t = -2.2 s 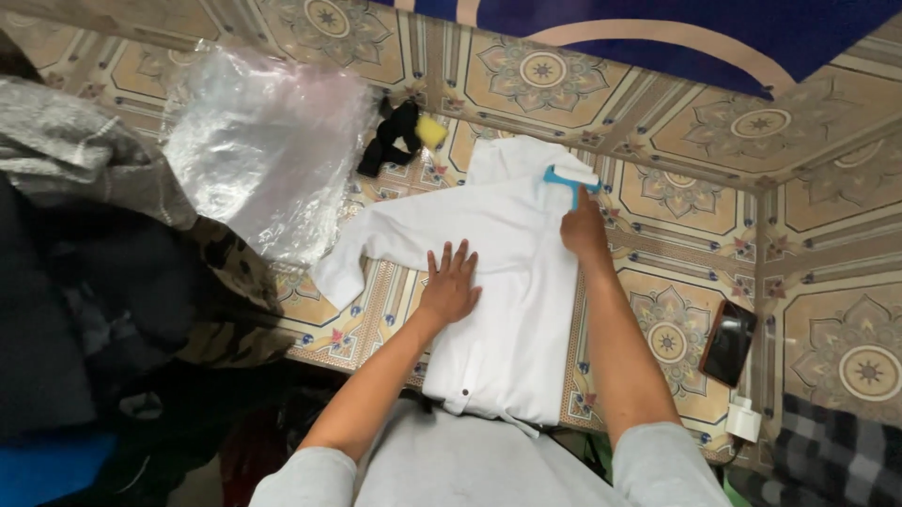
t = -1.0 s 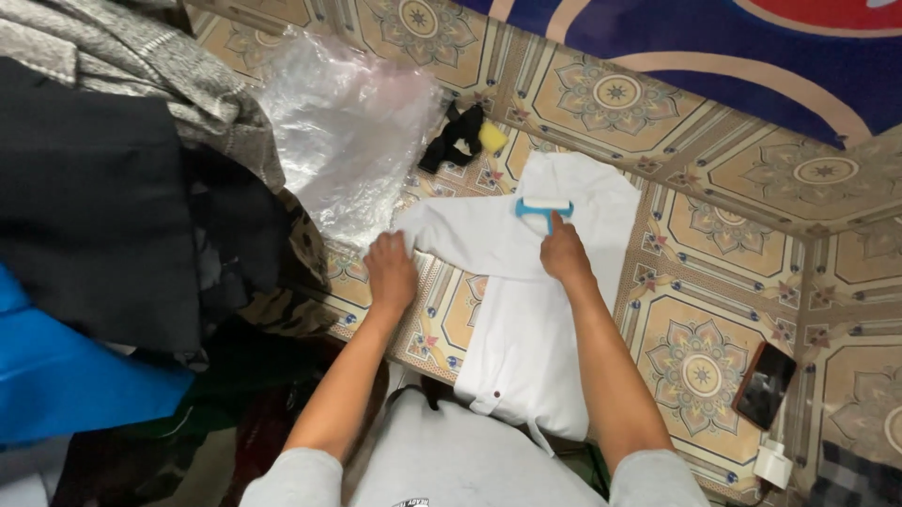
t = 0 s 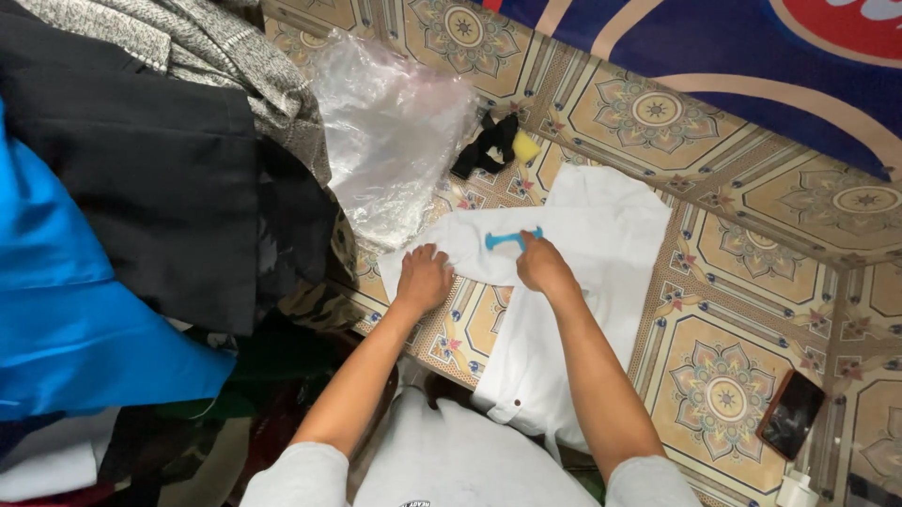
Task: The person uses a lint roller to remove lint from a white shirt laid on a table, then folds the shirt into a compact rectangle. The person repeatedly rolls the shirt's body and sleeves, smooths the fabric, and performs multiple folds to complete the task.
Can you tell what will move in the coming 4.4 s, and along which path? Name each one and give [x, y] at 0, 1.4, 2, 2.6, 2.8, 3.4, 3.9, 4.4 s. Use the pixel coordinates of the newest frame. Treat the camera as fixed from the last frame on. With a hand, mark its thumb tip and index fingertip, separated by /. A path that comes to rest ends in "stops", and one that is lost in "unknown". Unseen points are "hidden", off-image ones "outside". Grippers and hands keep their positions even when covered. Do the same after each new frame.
blue lint roller: [516, 238] [486, 221] [463, 246] [452, 260] [457, 273] [496, 283] [511, 262] [534, 263]
left hand: [451, 269]/[446, 259] [442, 283]/[434, 256] [426, 285]/[420, 259] [415, 287]/[412, 272] [419, 290]/[414, 273] [428, 297]/[415, 268] [441, 290]/[421, 264] [477, 316]/[473, 277]
right hand: [527, 256]/[527, 236] [493, 248]/[495, 224] [467, 268]/[469, 247] [458, 292]/[459, 265] [462, 297]/[463, 273] [505, 305]/[504, 281] [519, 291]/[519, 263] [544, 294]/[542, 267]

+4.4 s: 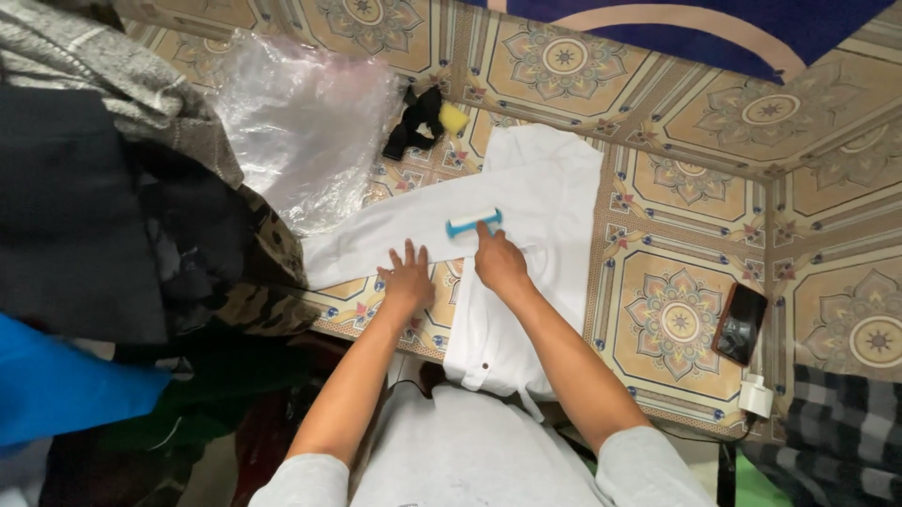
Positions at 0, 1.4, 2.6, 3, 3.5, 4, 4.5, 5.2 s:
blue lint roller: [475, 225] [591, 173] [577, 275] [562, 329] [554, 316] [553, 341] [556, 350] [561, 301]
left hand: [431, 288]/[422, 251] [545, 343]/[535, 315] [525, 393]/[537, 386] [494, 426]/[489, 421] [512, 332]/[515, 321] [514, 341]/[523, 309] [501, 336]/[534, 304] [499, 334]/[529, 295]
right hand: [489, 253]/[484, 228] [588, 196]/[595, 179] [578, 293]/[585, 276] [572, 340]/[578, 328] [559, 334]/[570, 312] [559, 358]/[566, 342] [564, 360]/[568, 345] [568, 320]/[578, 297]

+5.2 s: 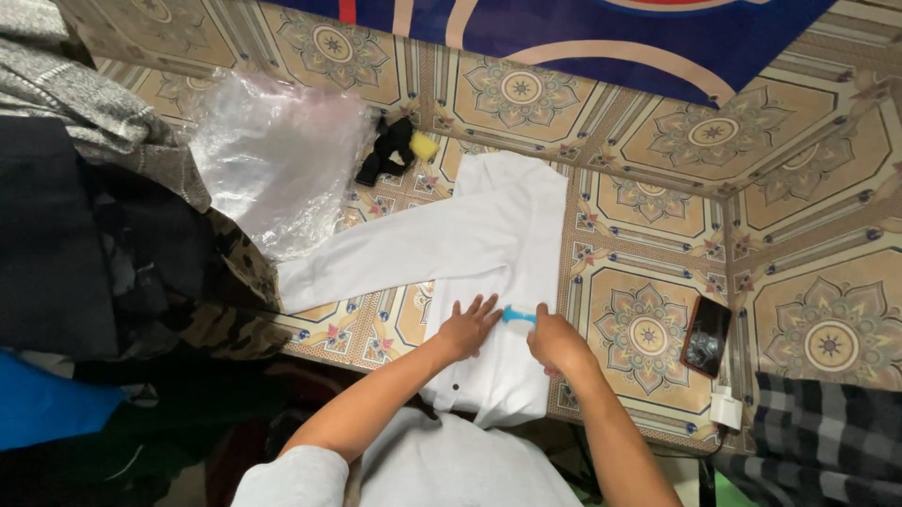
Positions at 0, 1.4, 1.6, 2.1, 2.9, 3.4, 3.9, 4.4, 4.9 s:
blue lint roller: [526, 317] [530, 245] [507, 245] [464, 222] [377, 246] [350, 267] [461, 240] [553, 257] [558, 296]
left hand: [471, 353]/[499, 313] [470, 357]/[499, 313] [491, 337]/[498, 299] [386, 305]/[370, 277] [332, 316]/[320, 291] [331, 316]/[321, 289] [331, 306]/[320, 286] [310, 290]/[298, 262] [343, 289]/[330, 273]
right hand: [532, 334]/[542, 312] [543, 250]/[545, 242] [519, 252]/[519, 241] [488, 229]/[484, 217] [401, 240]/[388, 229] [375, 265]/[362, 252] [483, 238]/[473, 225] [565, 276]/[575, 266] [559, 309]/[568, 324]

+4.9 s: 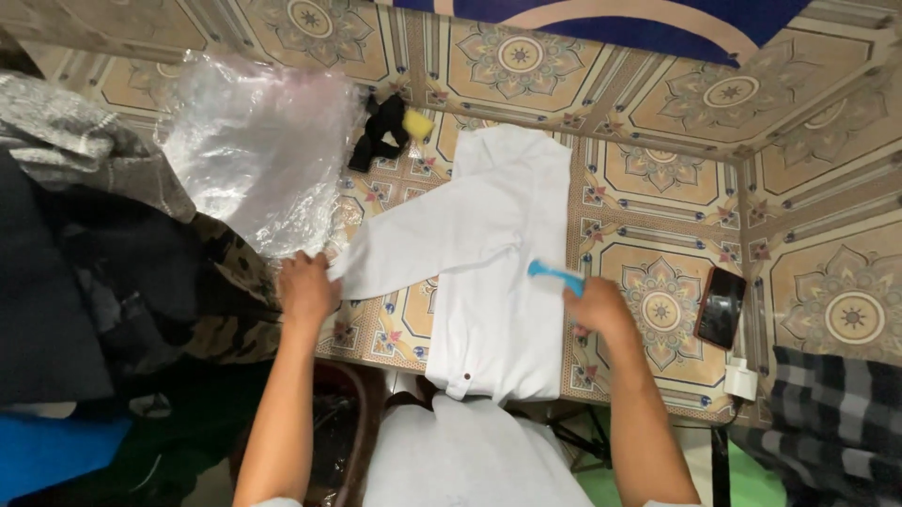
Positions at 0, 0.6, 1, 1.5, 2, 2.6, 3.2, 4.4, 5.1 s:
blue lint roller: [561, 277] [645, 251] [645, 253] [645, 253] [645, 253] [645, 253] [645, 253] [645, 253] [550, 235]
left hand: [339, 284]/[324, 268] [507, 397]/[524, 392] [489, 419]/[515, 408] [472, 340]/[474, 337] [479, 265]/[468, 248] [482, 256]/[472, 242] [538, 278]/[532, 242] [531, 304]/[527, 262] [525, 336]/[519, 291]
right hand: [563, 294]/[572, 308] [624, 278]/[658, 273] [539, 281]/[552, 275] [541, 309]/[547, 312] [543, 241]/[554, 239] [557, 174]/[572, 161] [521, 200]/[529, 179] [590, 254]/[624, 239] [552, 246]/[559, 253]

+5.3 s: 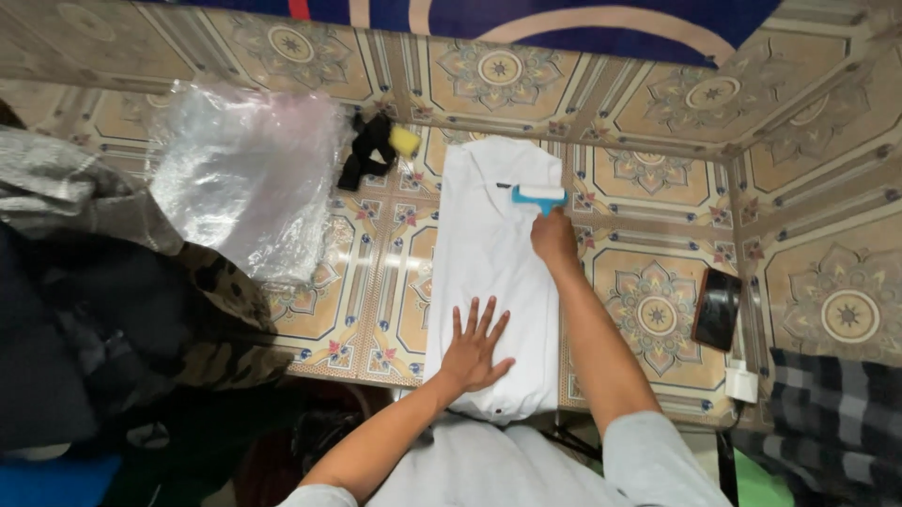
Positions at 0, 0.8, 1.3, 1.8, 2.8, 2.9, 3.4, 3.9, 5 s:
blue lint roller: [541, 201] [532, 247] [518, 287] [503, 306] [536, 293] [556, 280] [635, 292] stops
left hand: [513, 361]/[508, 314] [510, 362]/[505, 316] [497, 356]/[490, 317] [454, 309]/[452, 288] [496, 364]/[497, 326] [496, 370]/[497, 332] [440, 355]/[418, 329] [453, 374]/[440, 365] [458, 372]/[453, 336]
right hand: [543, 214]/[548, 222] [535, 261]/[546, 267] [523, 297]/[535, 309] [502, 321]/[514, 339] [537, 313]/[548, 323] [554, 315]/[559, 318] [626, 322]/[652, 306] [528, 377]/[545, 369] [538, 336]/[540, 333]

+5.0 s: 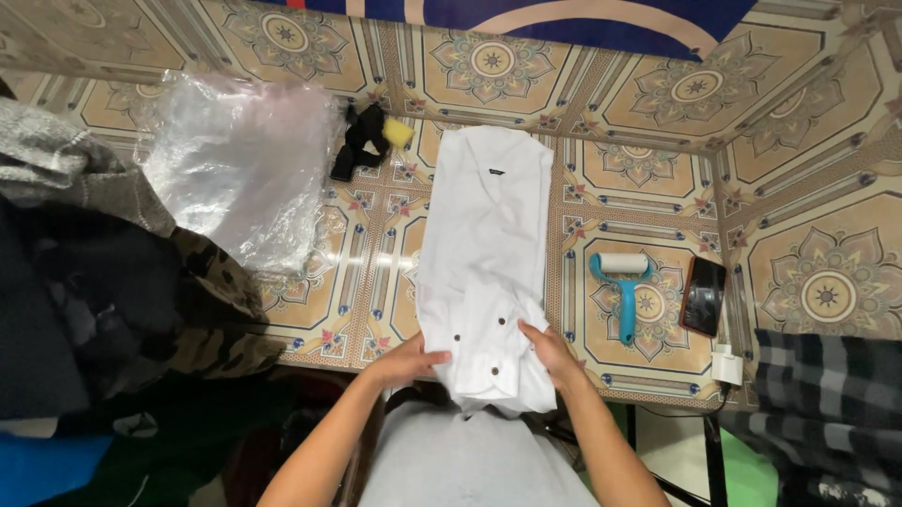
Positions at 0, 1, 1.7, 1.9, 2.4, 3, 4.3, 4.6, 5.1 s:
white button-up shirt: [486, 268] [487, 249] [491, 207] [493, 207] [491, 204] [489, 194] [492, 200] [490, 210] [491, 212]
left hand: [455, 356]/[450, 323] [433, 308]/[450, 312] [460, 193]/[444, 205] [466, 187]/[452, 192] [450, 173]/[451, 175] [489, 192]/[486, 167] [437, 262]/[426, 265] [433, 273]/[424, 281] [464, 287]/[460, 267]
right hand: [533, 323]/[535, 321] [551, 335]/[521, 320] [525, 199]/[530, 217] [531, 200]/[538, 214] [526, 177]/[539, 182] [497, 196]/[494, 167] [538, 274]/[550, 257] [548, 280]/[554, 266] [611, 299]/[639, 283]

